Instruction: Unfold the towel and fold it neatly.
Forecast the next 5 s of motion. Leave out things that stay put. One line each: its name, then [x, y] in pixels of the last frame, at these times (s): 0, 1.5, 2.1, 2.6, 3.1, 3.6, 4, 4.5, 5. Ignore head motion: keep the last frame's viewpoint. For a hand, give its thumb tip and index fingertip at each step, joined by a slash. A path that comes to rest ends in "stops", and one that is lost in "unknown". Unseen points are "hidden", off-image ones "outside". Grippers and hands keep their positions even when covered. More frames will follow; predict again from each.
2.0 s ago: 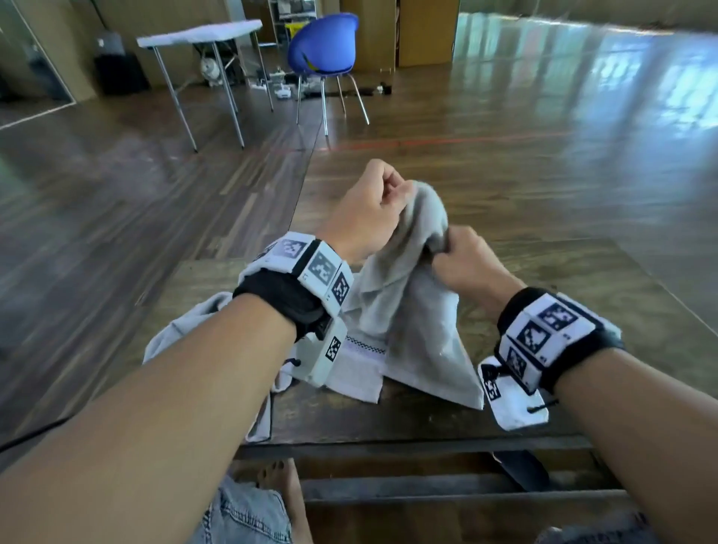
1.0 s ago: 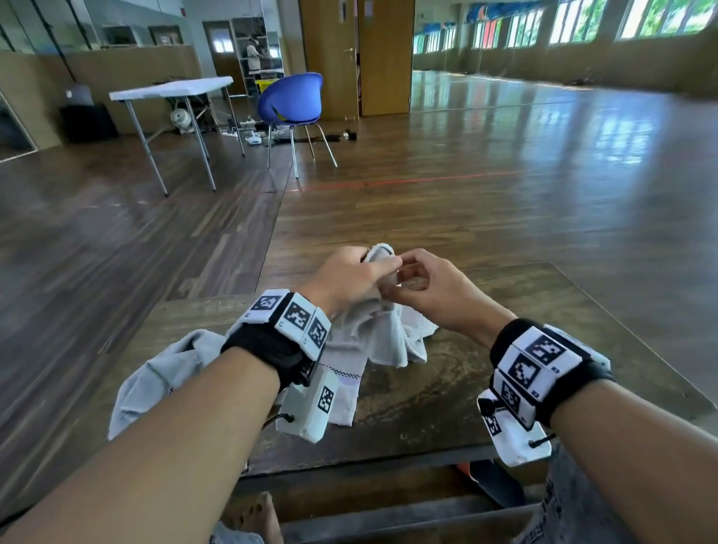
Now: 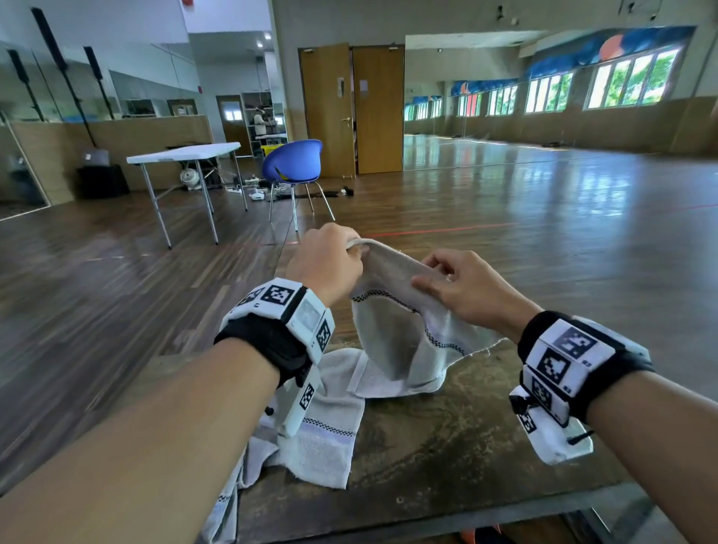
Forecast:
grey towel with checkered stripe: [404, 320] [461, 456] [409, 281] [426, 284] [434, 341] [474, 385] [509, 471] [474, 444] [472, 456]
left hand: [363, 245]/[365, 259] [438, 423]/[426, 434] [376, 267]/[366, 282] [380, 252]/[377, 268] [376, 359]/[374, 371] [390, 381]/[377, 397] [414, 452]/[417, 465] [401, 353]/[395, 357] [405, 378]/[399, 375]
right hand: [410, 275]/[422, 286] [481, 414]/[499, 427] [454, 250]/[456, 261] [481, 240]/[474, 240] [509, 349]/[514, 356] [563, 378]/[560, 395] [617, 443]/[608, 472] [530, 355]/[539, 363] [517, 380]/[526, 376]

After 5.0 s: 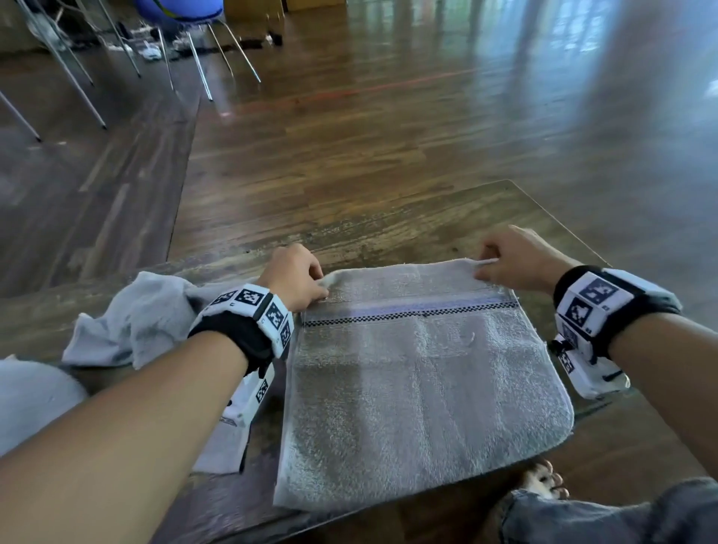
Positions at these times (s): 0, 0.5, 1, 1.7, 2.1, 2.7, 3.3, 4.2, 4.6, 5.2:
grey towel with checkered stripe: [417, 379] [415, 375] [413, 372] [405, 198] [423, 413] [420, 358] [413, 265] [420, 334] [416, 342] [412, 345]
left hand: [329, 293]/[321, 289] [308, 276]/[304, 279] [269, 282]/[271, 266] [233, 224]/[240, 218] [264, 443]/[267, 438] [306, 314]/[309, 316] [273, 239]/[286, 231] [301, 345]/[278, 370] [317, 360]/[315, 351] [336, 383]/[331, 380]
right hand: [477, 276]/[489, 272] [488, 274]/[494, 275] [509, 269]/[514, 239] [575, 195]/[588, 192] [580, 428]/[578, 434] [506, 310]/[519, 313] [549, 207]/[543, 209] [561, 336]/[576, 362] [531, 355]/[538, 346] [498, 385]/[500, 381]

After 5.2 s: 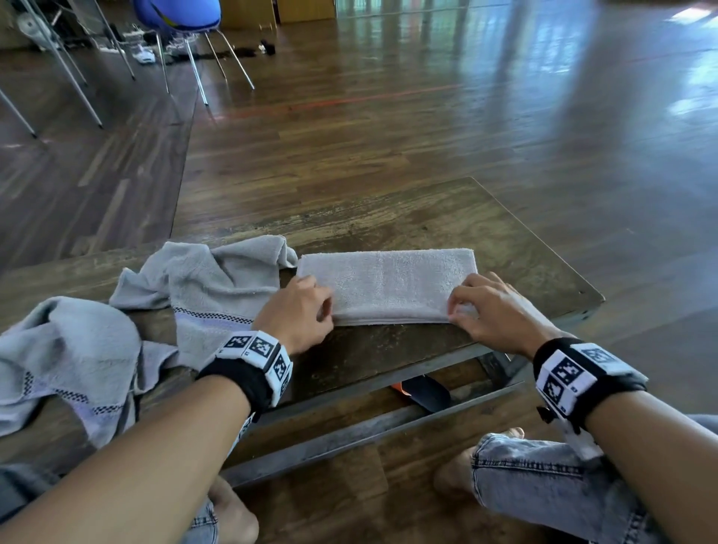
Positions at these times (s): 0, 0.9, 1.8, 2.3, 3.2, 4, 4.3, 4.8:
grey towel with checkered stripe: [388, 286] [387, 304] [386, 303] [388, 304] [383, 301] [382, 304] [377, 284] [379, 342]
left hand: [332, 315]/[328, 312] [367, 288]/[357, 278] [377, 301]/[363, 270] [367, 320]/[334, 273] [360, 309]/[320, 288] [325, 346]/[348, 330] [329, 298]/[330, 311] [338, 316]/[323, 331]
right hand: [449, 313]/[451, 312] [402, 299]/[399, 276] [386, 304]/[385, 270] [408, 300]/[430, 263] [392, 311]/[402, 296] [419, 369]/[399, 317] [407, 318]/[410, 329] [413, 310]/[418, 320]

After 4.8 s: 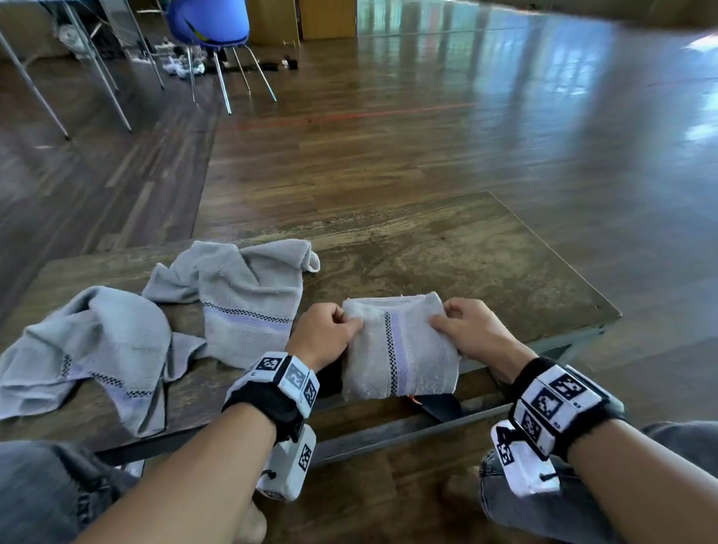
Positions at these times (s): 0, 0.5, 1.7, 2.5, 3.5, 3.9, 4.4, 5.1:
grey towel with checkered stripe: [398, 345] [397, 346] [398, 341] [390, 315] [374, 322] [378, 311] stops
left hand: [359, 318]/[344, 332] [359, 304]/[344, 329] [361, 293]/[357, 300] [372, 285]/[360, 275] [414, 321]/[396, 277] [387, 302]/[376, 276] [380, 299]/[350, 273] [370, 304]/[334, 276]
right hand: [432, 316]/[436, 327] [422, 296]/[427, 311] [420, 289]/[422, 292] [433, 302]/[435, 315] [382, 289]/[371, 274] [389, 283]/[390, 268] [392, 292]/[398, 265] [403, 300]/[411, 274]

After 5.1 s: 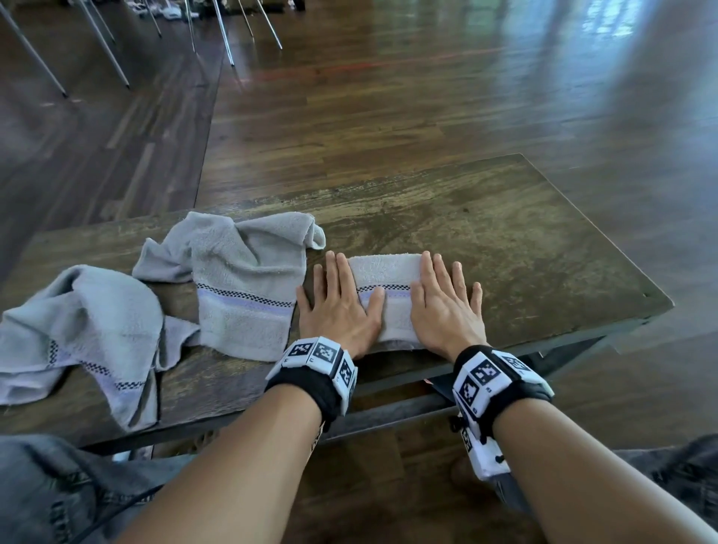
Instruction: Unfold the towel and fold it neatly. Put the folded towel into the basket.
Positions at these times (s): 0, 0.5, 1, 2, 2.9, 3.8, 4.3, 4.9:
grey towel with checkered stripe: [390, 301] [389, 302] [389, 300] [215, 248] hidden outside outside outside
left hand: [379, 288]/[340, 255] [391, 287]/[372, 255] [388, 288]/[353, 254] [241, 217]/[233, 209] outside outside outside outside
right hand: [417, 283]/[427, 253] [403, 286]/[403, 256] [400, 288]/[409, 253] [295, 200]/[324, 205] outside outside outside outside

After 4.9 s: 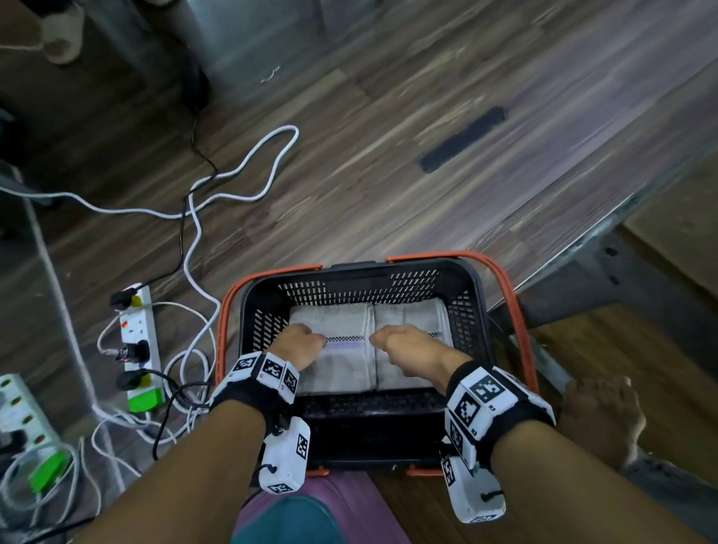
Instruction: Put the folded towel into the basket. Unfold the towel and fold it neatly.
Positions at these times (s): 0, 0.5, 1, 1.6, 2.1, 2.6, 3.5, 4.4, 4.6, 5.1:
grey towel with checkered stripe: [334, 348] [338, 489] hidden hidden hidden hidden hidden hidden hidden hidden
left hand: [321, 339]/[313, 342] [419, 134]/[414, 162] unknown
right hand: [378, 337]/[373, 342] [643, 30]/[549, 88] unknown

